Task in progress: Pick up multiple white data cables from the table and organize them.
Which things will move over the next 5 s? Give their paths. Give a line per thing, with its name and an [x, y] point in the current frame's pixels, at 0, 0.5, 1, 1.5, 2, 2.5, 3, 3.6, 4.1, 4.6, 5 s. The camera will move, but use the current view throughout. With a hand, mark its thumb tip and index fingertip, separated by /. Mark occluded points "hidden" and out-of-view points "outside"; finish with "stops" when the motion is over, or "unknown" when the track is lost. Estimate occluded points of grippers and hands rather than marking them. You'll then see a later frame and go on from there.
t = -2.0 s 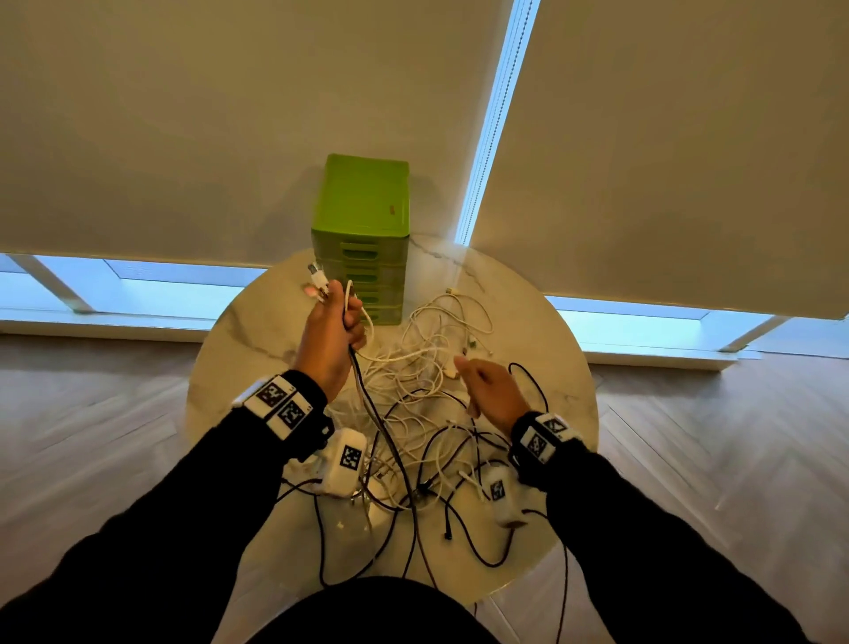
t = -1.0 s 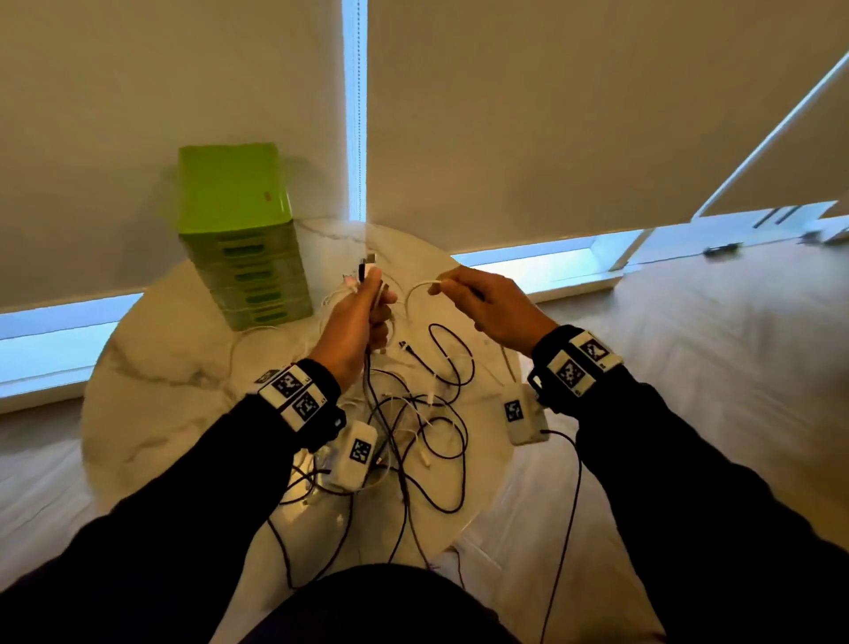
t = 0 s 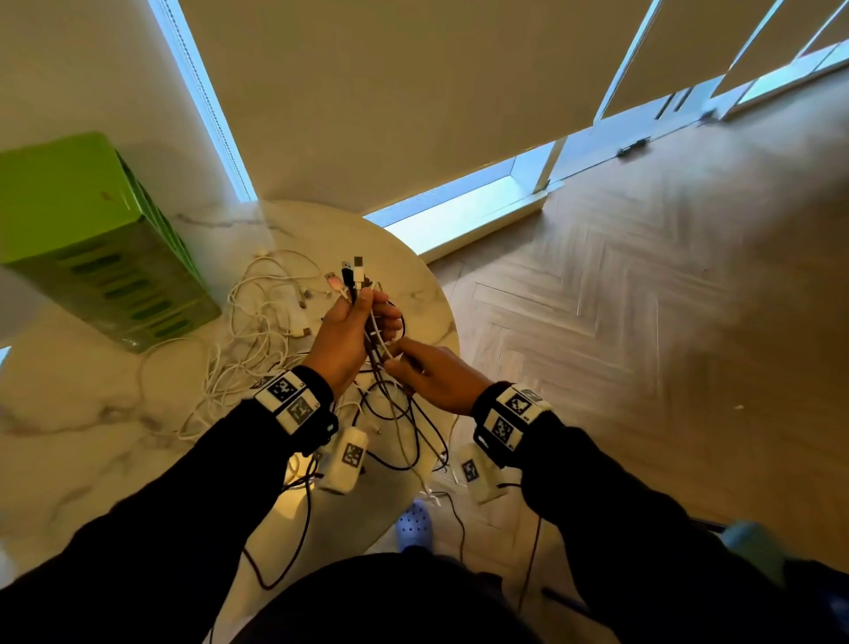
bundle of white and black data cables: [370, 343] [334, 327] [317, 321] [280, 340] [268, 348] [250, 351] [253, 333] [250, 343] [236, 367] [211, 462] [180, 420]
white data cable: [395, 365] [415, 346] hidden hidden hidden hidden hidden hidden hidden hidden hidden
white data cable: hidden hidden hidden hidden hidden [273, 252] [273, 252] [262, 253] [271, 325] [266, 300] [203, 376]
left hand: [364, 289]/[387, 300] [319, 277]/[338, 278] [302, 288]/[307, 287] [229, 264]/[235, 280] [213, 261]/[220, 262] [211, 285]/[220, 301] [224, 279]/[233, 289] [219, 290]/[235, 297] [219, 314]/[226, 327] [192, 402]/[193, 420] [158, 364]/[166, 366]
right hand: [387, 361]/[387, 362] [414, 386]/[407, 331] [332, 344]/[365, 362] [318, 363]/[335, 396] [301, 416]/[315, 403] [292, 314]/[316, 323] [284, 286]/[291, 290] [275, 250]/[279, 252] [269, 315]/[277, 338] [253, 262]/[248, 266] [185, 396]/[175, 390]

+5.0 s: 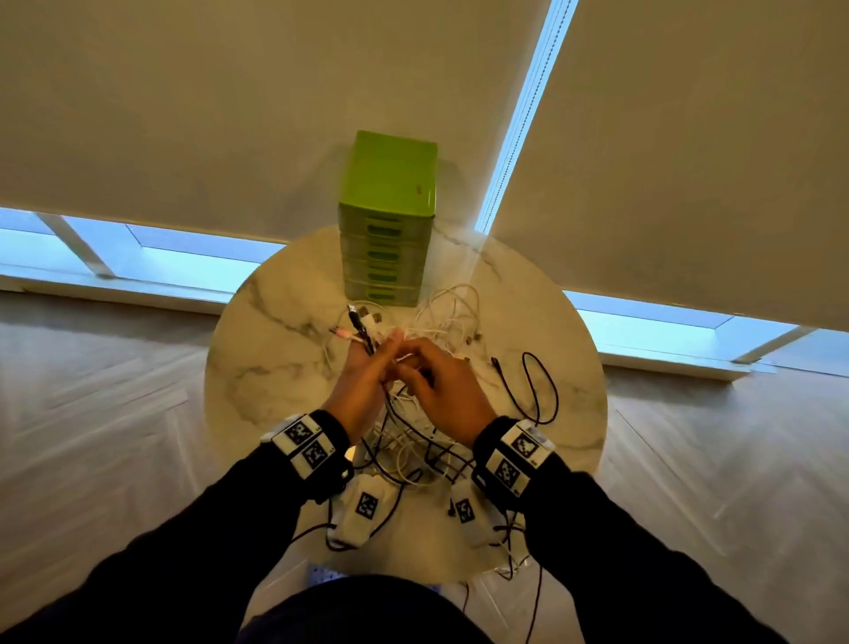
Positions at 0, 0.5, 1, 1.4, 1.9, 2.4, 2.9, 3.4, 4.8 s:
bundle of white and black data cables: [382, 378] [375, 370] [350, 356] [377, 347] [383, 355] [340, 339] [358, 346] [297, 316] [316, 317]
white data cable: [411, 356] [406, 382] [413, 331] [396, 332] [396, 353] [416, 331] [376, 315] [383, 324] [357, 335]
left hand: [399, 331]/[396, 333] [349, 300]/[367, 337] [357, 287]/[364, 316] [364, 285]/[388, 300] [399, 300]/[402, 320] [334, 262]/[353, 277] [362, 282]/[373, 309] [281, 242]/[292, 264] [329, 248]/[345, 264]
right hand: [400, 365]/[394, 355] [408, 388]/[415, 422] [448, 317]/[451, 344] [391, 335]/[392, 361] [392, 358]/[398, 369] [438, 335]/[445, 359] [368, 325]/[369, 354] [415, 337]/[425, 365] [391, 337]/[392, 311]

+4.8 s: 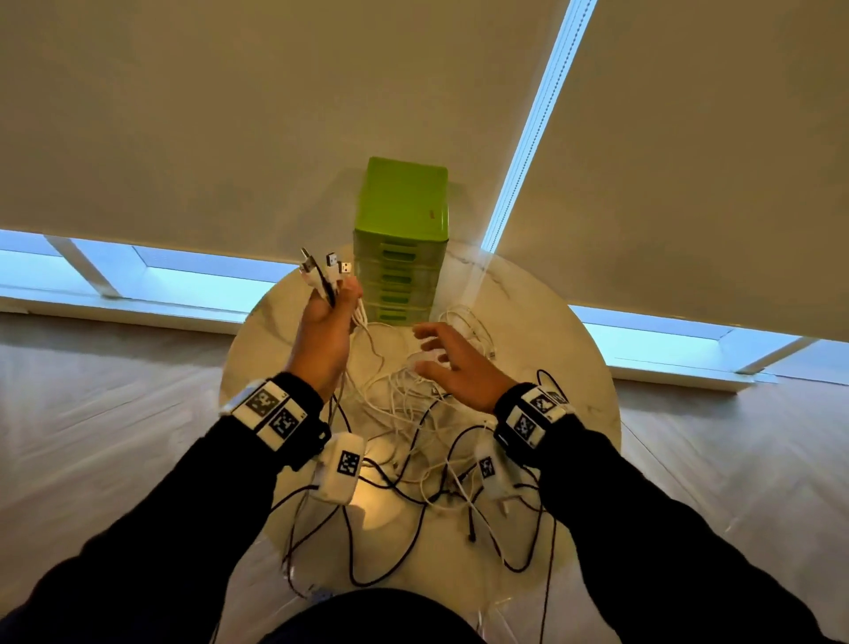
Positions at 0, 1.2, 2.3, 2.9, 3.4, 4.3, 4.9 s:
bundle of white and black data cables: [340, 345] [623, 459] [589, 417] [538, 400] [502, 315] [456, 355] [452, 357]
white data cable: [378, 361] [654, 477] [664, 524] hidden hidden hidden hidden
white data cable: hidden hidden hidden hidden hidden [499, 351] [508, 313]
left hand: [352, 277]/[367, 292] [685, 446]/[677, 455] [609, 348]/[624, 385] [551, 323]/[545, 358] [502, 233]/[495, 252] [464, 291]/[460, 310] [460, 303]/[455, 321]
right hand: [412, 363]/[412, 337] [634, 475]/[632, 464] [648, 509]/[658, 508] [522, 468]/[547, 490] [565, 466]/[581, 438] [509, 352]/[506, 354] [523, 316]/[522, 318]

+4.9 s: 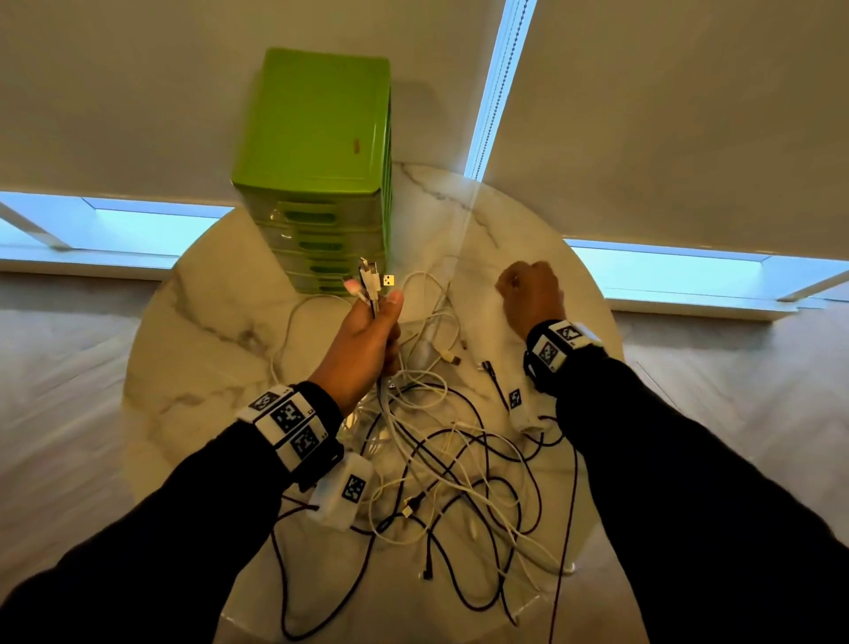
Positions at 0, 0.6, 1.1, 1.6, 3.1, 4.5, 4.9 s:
bundle of white and black data cables: [382, 376] [339, 407] [333, 462] [317, 446] [162, 363] [247, 377] [199, 392]
white data cable: [484, 279] [397, 343] [364, 395] [371, 409] [373, 417] [321, 461] [367, 401]
left hand: [395, 293]/[386, 322] [349, 308]/[348, 336] [338, 371]/[346, 400] [332, 364]/[327, 369] [33, 236]/[89, 279] [201, 282]/[219, 318] [171, 273]/[224, 284]
right hand: [504, 283]/[503, 285] [411, 335]/[405, 324] [366, 398]/[382, 389] [387, 424]/[379, 424] [452, 402]/[471, 419] [328, 468]/[355, 504] [442, 396]/[455, 433]

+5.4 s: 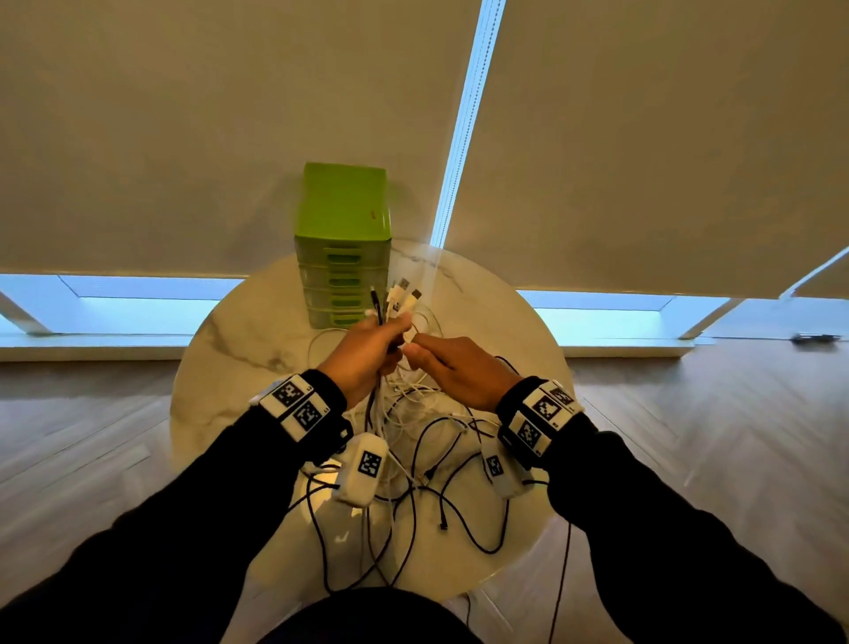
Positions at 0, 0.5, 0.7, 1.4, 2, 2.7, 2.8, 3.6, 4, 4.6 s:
bundle of white and black data cables: [381, 372] [481, 374] [509, 401] [510, 405] [542, 401] [451, 319] [431, 310] [396, 377] [387, 378] [386, 380]
white data cable: [409, 345] [578, 413] [575, 441] [625, 493] hidden hidden hidden hidden hidden hidden
white data cable: hidden hidden hidden hidden hidden hidden hidden [441, 359] [422, 365] [438, 334]
left hand: [409, 314]/[404, 329] [504, 329]/[516, 338] [538, 355]/[555, 365] [527, 348]/[545, 363] [552, 360]/[552, 377] [436, 252]/[439, 270] [416, 245]/[417, 257] [406, 326]/[399, 327] [398, 331]/[384, 338] [395, 338]/[387, 341]
right hand: [408, 347]/[410, 365] [596, 428]/[596, 433] [587, 474]/[582, 437] [621, 485]/[620, 488] [527, 426]/[517, 428] [514, 404]/[526, 393] [494, 415]/[498, 386] [449, 373]/[450, 360] [433, 363]/[429, 363] [443, 320]/[449, 326]

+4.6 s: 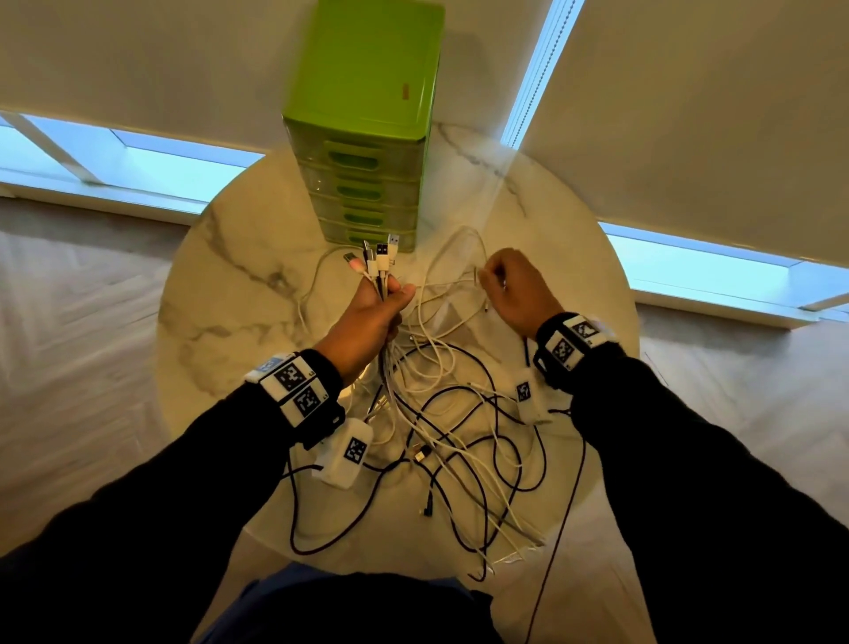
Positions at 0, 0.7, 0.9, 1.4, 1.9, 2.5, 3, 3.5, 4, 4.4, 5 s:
bundle of white and black data cables: [383, 345] [367, 386] [361, 393] [347, 372] [347, 360] [292, 335] [337, 338] [243, 299] [303, 349] [289, 346] [215, 339]
white data cable: [471, 285] [427, 348] [408, 342] [398, 308] [386, 330] [394, 282] [374, 297] [375, 339] [337, 304] [345, 323] [350, 248]
left hand: [406, 289]/[393, 293] [426, 334]/[412, 347] [417, 352]/[422, 360] [370, 299]/[364, 300] [332, 278]/[357, 309] [287, 230]/[309, 275] [329, 244]/[357, 280] [216, 190]/[224, 225] [314, 263]/[344, 264] [310, 257]/[327, 258] [221, 236]/[238, 243]
right hand: [481, 268]/[489, 277] [390, 392]/[420, 336] [384, 381]/[414, 321] [418, 307]/[417, 317] [384, 344]/[404, 353] [430, 289]/[450, 324] [369, 307]/[371, 324] [424, 334]/[438, 368] [338, 293]/[348, 324] [349, 324]/[360, 358] [412, 262]/[418, 301]

